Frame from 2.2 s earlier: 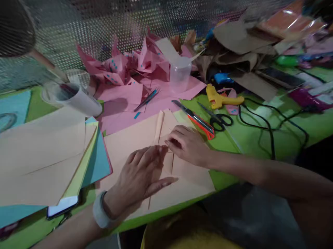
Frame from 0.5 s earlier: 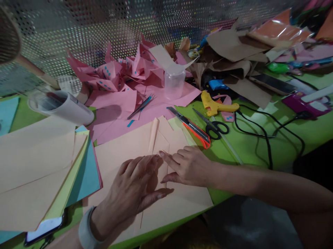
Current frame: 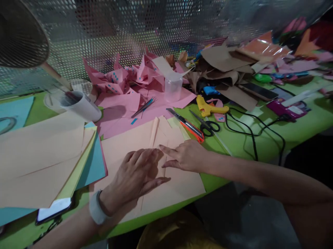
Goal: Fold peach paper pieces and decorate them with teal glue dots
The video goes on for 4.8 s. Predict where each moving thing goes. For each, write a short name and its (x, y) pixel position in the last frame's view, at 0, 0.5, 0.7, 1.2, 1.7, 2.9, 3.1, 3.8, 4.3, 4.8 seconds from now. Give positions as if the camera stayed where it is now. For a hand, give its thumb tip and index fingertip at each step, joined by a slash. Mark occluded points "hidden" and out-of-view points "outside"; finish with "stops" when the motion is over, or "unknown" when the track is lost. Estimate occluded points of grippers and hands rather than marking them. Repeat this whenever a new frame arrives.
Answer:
folded peach paper piece: (153, 156) (152, 156) (153, 157) (154, 155) (153, 155) (153, 157) (153, 157) (152, 155) (151, 160) (148, 164)
left hand: (166, 181)/(161, 154) (167, 185)/(163, 157) (169, 187)/(162, 158) (168, 185)/(164, 155) (167, 185)/(160, 158) (160, 157)/(146, 158) (157, 156)/(145, 158) (155, 152)/(146, 154) (145, 168)/(145, 162) (136, 160)/(141, 158)
right hand: (163, 167)/(160, 145) (172, 138)/(170, 137) (178, 131)/(182, 136) (159, 153)/(170, 156) (166, 149)/(175, 152) (163, 149)/(174, 153) (163, 149)/(175, 153) (160, 152)/(173, 153) (166, 154)/(174, 157) (163, 160)/(168, 161)

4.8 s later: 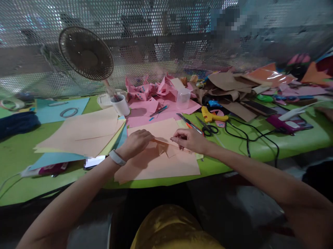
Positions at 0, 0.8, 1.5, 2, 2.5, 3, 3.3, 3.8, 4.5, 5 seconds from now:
left hand: (151, 141)/(154, 142) (151, 151)/(154, 147) (151, 151)/(154, 150) (151, 147)/(154, 146) (151, 145)/(147, 151) (151, 145)/(148, 150) (155, 144)/(152, 146) (155, 143)/(153, 146) (156, 143)/(152, 149) (155, 144)/(152, 149)
right hand: (170, 140)/(173, 143) (165, 139)/(168, 141) (164, 144)/(163, 146) (165, 144)/(161, 144) (165, 142)/(160, 142) (163, 147)/(158, 140) (164, 144)/(158, 141) (165, 145)/(158, 142) (165, 145)/(159, 143) (165, 147)/(157, 144)

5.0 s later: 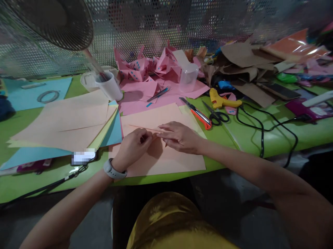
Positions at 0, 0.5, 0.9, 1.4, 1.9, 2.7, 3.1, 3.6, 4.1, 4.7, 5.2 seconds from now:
left hand: (153, 136)/(150, 142) (152, 136)/(148, 144) (147, 140)/(143, 146) (155, 154)/(154, 136) (153, 154)/(157, 141) (155, 153)/(156, 141) (152, 152)/(155, 139) (152, 151)/(155, 139) (150, 151)/(150, 148) (148, 154)/(151, 144) (150, 155)/(151, 149)
right hand: (165, 140)/(156, 136) (161, 148)/(156, 137) stops

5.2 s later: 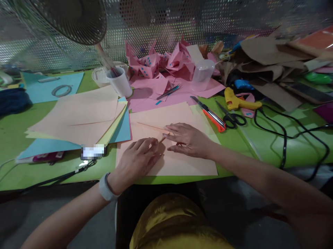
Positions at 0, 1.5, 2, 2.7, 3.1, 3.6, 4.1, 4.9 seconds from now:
left hand: (159, 155)/(160, 148) (164, 157)/(164, 140) (163, 156)/(164, 142) (163, 156)/(160, 151) (165, 157)/(158, 150) (165, 157)/(158, 149) (164, 157)/(159, 148) (154, 146)/(152, 143)
right hand: (169, 150)/(163, 136) (169, 152)/(162, 137) (169, 151)/(162, 137) (174, 134)/(166, 126) (174, 132)/(183, 133) (167, 136)/(176, 135) (170, 136)/(174, 134) (170, 135)/(174, 134)

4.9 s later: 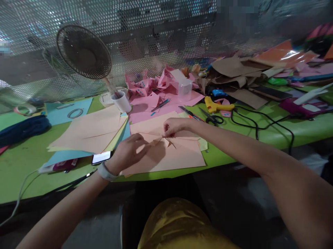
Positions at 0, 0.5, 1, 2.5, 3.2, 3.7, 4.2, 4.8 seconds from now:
folded peach paper piece: (162, 140) (164, 140) (164, 140) (162, 124) (150, 125) (147, 127) (150, 136) (150, 133)
left hand: (150, 146)/(149, 145) (169, 136)/(159, 146) (165, 139)/(158, 147) (157, 117)/(160, 120) (149, 117)/(151, 121) (149, 117)/(152, 119) (157, 129)/(155, 138) (154, 127)/(152, 136)
right hand: (164, 138)/(167, 137) (166, 138)/(167, 136) (164, 139)/(168, 137) (162, 119)/(163, 120) (160, 130)/(148, 127) (162, 126)/(151, 125) (167, 121)/(155, 118) (167, 118)/(160, 107)

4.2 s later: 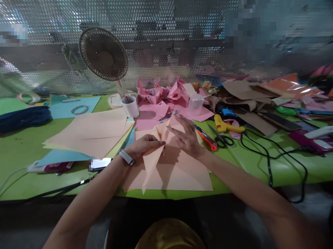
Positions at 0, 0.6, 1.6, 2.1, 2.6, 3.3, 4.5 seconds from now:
folded peach paper piece: (159, 148) (158, 145) (164, 140) (163, 140) (165, 140) (167, 150) (167, 145)
left hand: (167, 142)/(163, 151) (163, 140)/(159, 148) (159, 138)/(162, 135) (162, 144)/(165, 143) (161, 144)/(162, 144) (167, 169)/(168, 150) (173, 168)/(172, 145)
right hand: (178, 134)/(166, 129) (177, 130)/(171, 119) (175, 135)/(172, 132) (183, 118)/(178, 119) (178, 138)/(178, 136) (186, 147)/(189, 148) (174, 148)/(177, 151)

